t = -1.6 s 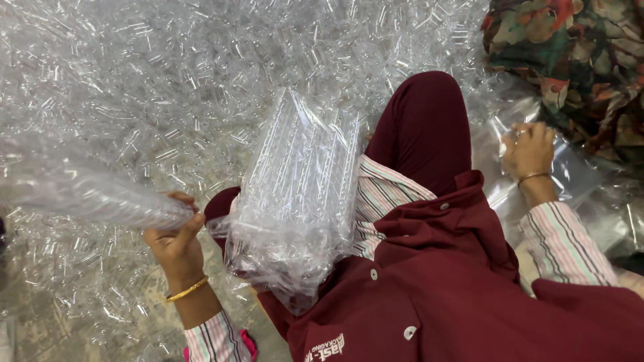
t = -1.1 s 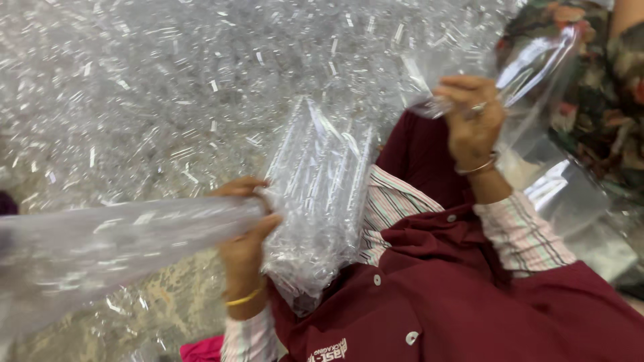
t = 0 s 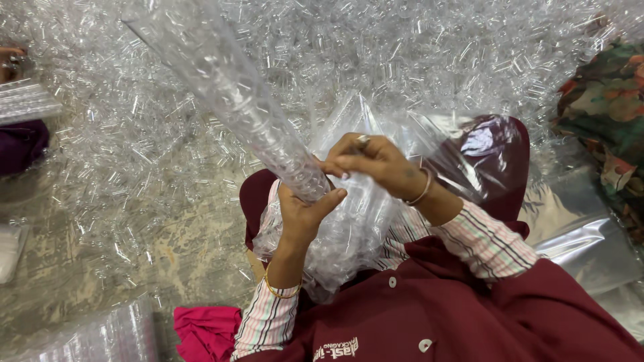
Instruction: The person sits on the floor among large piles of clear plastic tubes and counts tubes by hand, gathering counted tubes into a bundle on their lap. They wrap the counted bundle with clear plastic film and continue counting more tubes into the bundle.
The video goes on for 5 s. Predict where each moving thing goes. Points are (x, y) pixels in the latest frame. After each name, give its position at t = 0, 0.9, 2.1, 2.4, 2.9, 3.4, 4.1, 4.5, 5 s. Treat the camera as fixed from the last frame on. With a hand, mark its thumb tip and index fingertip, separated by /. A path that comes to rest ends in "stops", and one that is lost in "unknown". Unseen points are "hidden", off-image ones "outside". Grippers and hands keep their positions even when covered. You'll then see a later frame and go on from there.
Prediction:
long stack of clear plastic tubes: (240, 101) (306, 123) (306, 160) (187, 156) (321, 147) (284, 120) (351, 159) (373, 171) hidden
clear plastic sleeve bag: (448, 156) (461, 152) (458, 147) (464, 153) (448, 127) (306, 68) (351, 159) (367, 176) hidden
left hand: (342, 192)/(326, 168) (369, 218)/(357, 193) (362, 187)/(351, 177) (318, 177)/(295, 169) (296, 201)/(278, 180) (289, 179)/(264, 154) (359, 196)/(346, 184) (369, 254)/(373, 244) (191, 224)/(201, 225)
right hand: (341, 165)/(334, 165) (430, 211)/(433, 192) (391, 173)/(412, 188) (415, 154)/(430, 147) (432, 134)/(406, 88) (346, 170)/(302, 169) (304, 256)/(248, 250) (332, 239)/(278, 233) (337, 206)/(311, 182)

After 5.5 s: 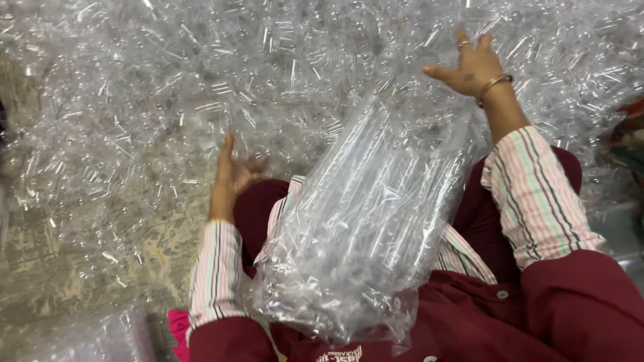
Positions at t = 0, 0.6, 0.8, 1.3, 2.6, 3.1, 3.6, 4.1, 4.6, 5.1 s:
gathered stack of clear plastic tubes: hidden (394, 69) (400, 51) (395, 56) (358, 82) (354, 87) (373, 68) (367, 79) (384, 63) (379, 75)
left hand: (229, 136)/(238, 137) (297, 92)/(278, 73) (307, 82)/(289, 59) (345, 89)/(334, 52) (343, 99)/(340, 46) (325, 74)/(322, 36) (323, 86)/(308, 76) (356, 78)/(335, 31) (263, 92)/(237, 71) (328, 84)/(328, 64)
right hand: (428, 75)/(461, 33) (385, 84)/(400, 76) (386, 68)/(409, 49) (378, 84)/(391, 44) (370, 100)/(357, 85) (364, 110)/(350, 89) (381, 76)/(370, 80) (384, 74)/(362, 85) (404, 47)/(371, 60) (402, 56)/(361, 68)

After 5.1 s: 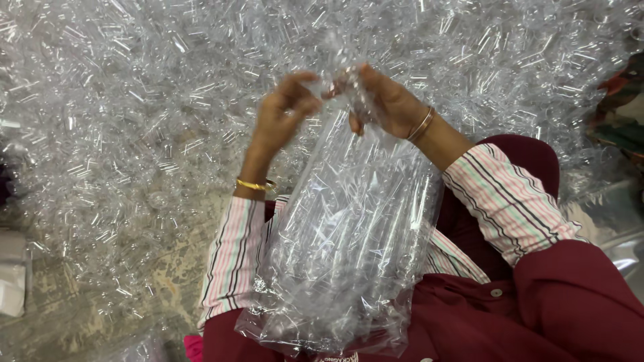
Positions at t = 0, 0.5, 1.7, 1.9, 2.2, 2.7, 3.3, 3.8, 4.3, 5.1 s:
gathered stack of clear plastic tubes: (352, 85) (361, 70) (392, 56) (394, 53) (397, 49) (400, 44) (396, 47) (381, 63) (374, 69) (287, 150)
left hand: (307, 99)/(304, 80) (289, 107)/(269, 81) (336, 82)/(323, 64) (353, 92)/(336, 70) (355, 92)/(344, 79) (307, 74)/(298, 59) (289, 60)/(291, 42) (323, 60)/(262, 5) (272, 51)/(292, 28) (237, 188)/(221, 151)
right hand: (370, 65)/(335, 80) (380, 47)/(344, 66) (420, 16)/(372, 31) (424, 16)/(375, 31) (429, 11)/(379, 24) (428, 10)/(388, 19) (421, 14)/(379, 27) (404, 29)/(360, 51) (395, 42)/(354, 62) (340, 159)/(343, 113)

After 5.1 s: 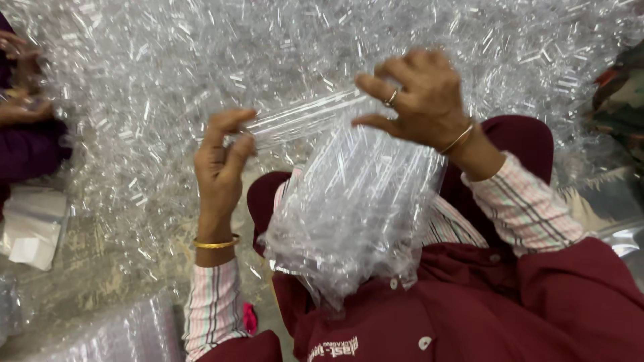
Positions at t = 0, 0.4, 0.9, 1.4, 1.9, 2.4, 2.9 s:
gathered stack of clear plastic tubes: (307, 116) (275, 144) (353, 194) (374, 164) hidden hidden hidden
left hand: (260, 143)/(251, 111) (273, 208)/(255, 173) (293, 251)/(277, 220) (344, 209)/(350, 191) (210, 187)/(219, 190) (266, 122)/(266, 126) (300, 85)/(281, 75)
right hand: (352, 129)/(358, 88) (353, 262)/(336, 256) (390, 188)/(339, 164) (306, 248)/(253, 222) (373, 77)/(367, 67) (388, 89)/(413, 41) (369, 62)/(380, 13)

